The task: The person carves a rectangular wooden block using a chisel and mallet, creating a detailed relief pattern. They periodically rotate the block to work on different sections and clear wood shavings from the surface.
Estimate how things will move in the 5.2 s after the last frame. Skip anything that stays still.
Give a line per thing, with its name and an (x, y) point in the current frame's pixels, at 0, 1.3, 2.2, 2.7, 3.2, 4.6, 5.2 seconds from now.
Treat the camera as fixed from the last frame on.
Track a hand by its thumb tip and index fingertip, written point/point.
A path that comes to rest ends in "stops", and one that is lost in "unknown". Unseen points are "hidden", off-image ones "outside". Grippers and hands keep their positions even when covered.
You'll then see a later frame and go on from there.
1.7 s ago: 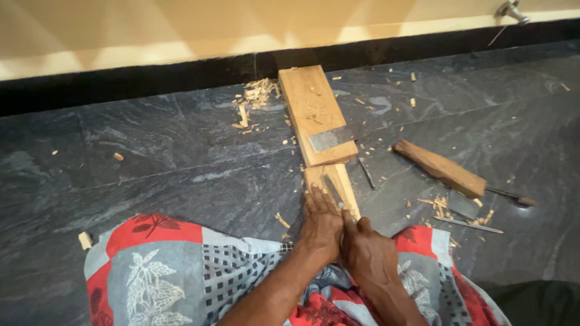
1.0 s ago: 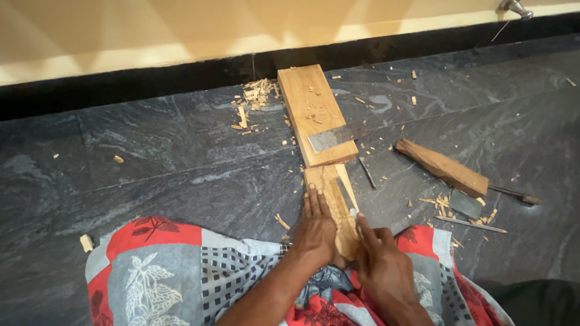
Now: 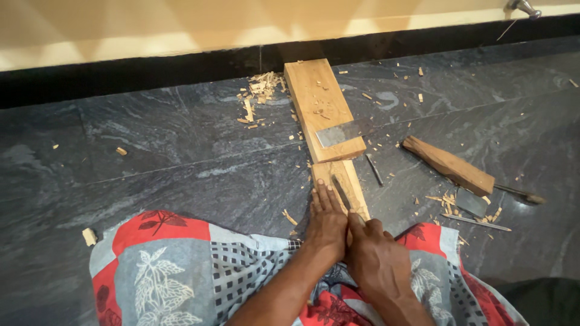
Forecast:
left hand: (348, 228)/(327, 190) (348, 227)/(332, 190) (349, 235)/(328, 191) (349, 232)/(330, 191) (350, 231)/(331, 191) (341, 239)/(330, 195) (345, 236)/(329, 193)
right hand: (353, 244)/(352, 214) (353, 242)/(355, 213) (349, 251)/(359, 215) (357, 243)/(359, 216) (357, 232)/(357, 208) (351, 243)/(355, 209) (353, 244)/(361, 212)

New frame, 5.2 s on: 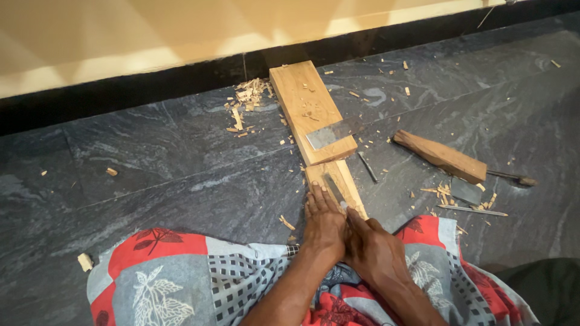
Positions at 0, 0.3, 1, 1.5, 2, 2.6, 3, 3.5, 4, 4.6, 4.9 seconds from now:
wooden-handled chisel: (343, 206) (366, 209) (365, 222) (360, 218) (356, 206) (362, 210) (360, 205) (361, 201) (357, 194) (356, 186) (354, 190)
left hand: (340, 233)/(320, 191) (350, 261)/(317, 193) (352, 265)/(317, 192) (352, 264)/(318, 193) (350, 263)/(317, 193) (345, 251)/(320, 191) (351, 266)/(318, 193) (348, 265)/(318, 193) (350, 265)/(319, 192) (351, 264)/(320, 191) (356, 263)/(321, 192)
right hand: (347, 240)/(352, 207) (365, 221)/(369, 198) (370, 240)/(366, 210) (365, 240)/(361, 208) (363, 236)/(361, 208) (371, 233)/(363, 206) (370, 222)/(361, 196) (370, 219)/(360, 197) (367, 212)/(359, 192) (367, 201)/(357, 194) (361, 202)/(355, 199)

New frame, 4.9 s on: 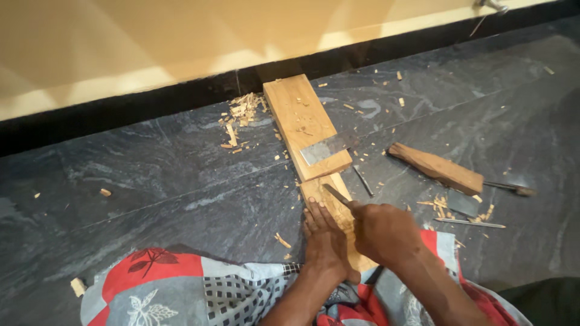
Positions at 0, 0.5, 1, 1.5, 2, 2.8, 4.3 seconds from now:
left hand: (356, 279)/(319, 206) (359, 278)/(323, 204) (352, 234)/(324, 197) (350, 230)/(325, 198) (361, 274)/(329, 205) (364, 276)/(328, 202) (361, 250)/(331, 199)
right hand: (359, 218)/(353, 214) (359, 229)/(352, 213) (349, 238)/(353, 216) (351, 239)/(352, 211) (360, 217)/(352, 208) (361, 227)/(355, 208) (360, 248)/(353, 208)

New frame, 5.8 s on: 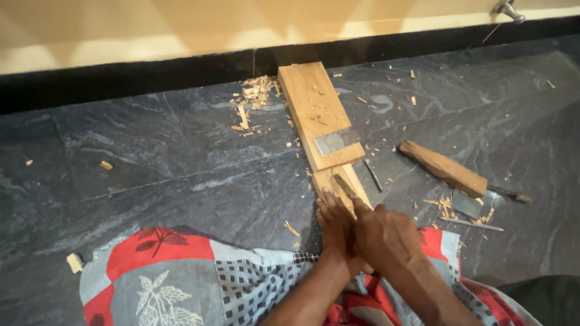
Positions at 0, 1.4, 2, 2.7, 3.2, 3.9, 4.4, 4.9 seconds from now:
carved wooden block: (350, 206) (346, 223) (349, 229) (406, 219) (388, 236) (375, 242) stops
wooden-handled chisel: (355, 199) (428, 210) (421, 207) (444, 204) (429, 202) (414, 207) stops
left hand: (365, 244)/(345, 198) (393, 241)/(333, 208) (331, 208)/(352, 201) (411, 254)/(386, 194) (402, 208)/(378, 168) (377, 206)/(357, 170) (374, 211)/(358, 172) (384, 203)/(355, 175)
right hand: (362, 232)/(360, 205) (431, 214)/(419, 206) (423, 211)/(412, 206) (434, 216)/(427, 204) (424, 215)/(412, 201) (411, 216)/(400, 206) stops

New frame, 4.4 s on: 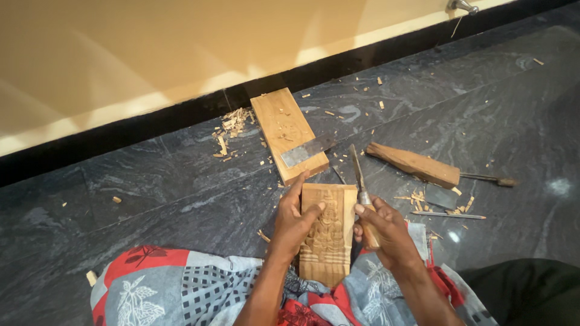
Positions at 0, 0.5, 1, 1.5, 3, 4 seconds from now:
carved wooden block: (327, 234) (323, 236) (315, 239) (313, 235) (311, 240) (324, 239)
wooden-handled chisel: (364, 197) (359, 198) (407, 219) (357, 238) (329, 236) (351, 246)
left hand: (321, 206)/(309, 173) (326, 198)/(307, 176) (302, 188)/(309, 188) (331, 223)/(303, 188) (323, 221)/(300, 196) (359, 236)/(312, 192)
right hand: (359, 208)/(357, 201) (356, 209)/(350, 200) (395, 234)/(393, 209) (359, 261)/(358, 223) (349, 277)/(328, 229) (350, 262)/(352, 236)

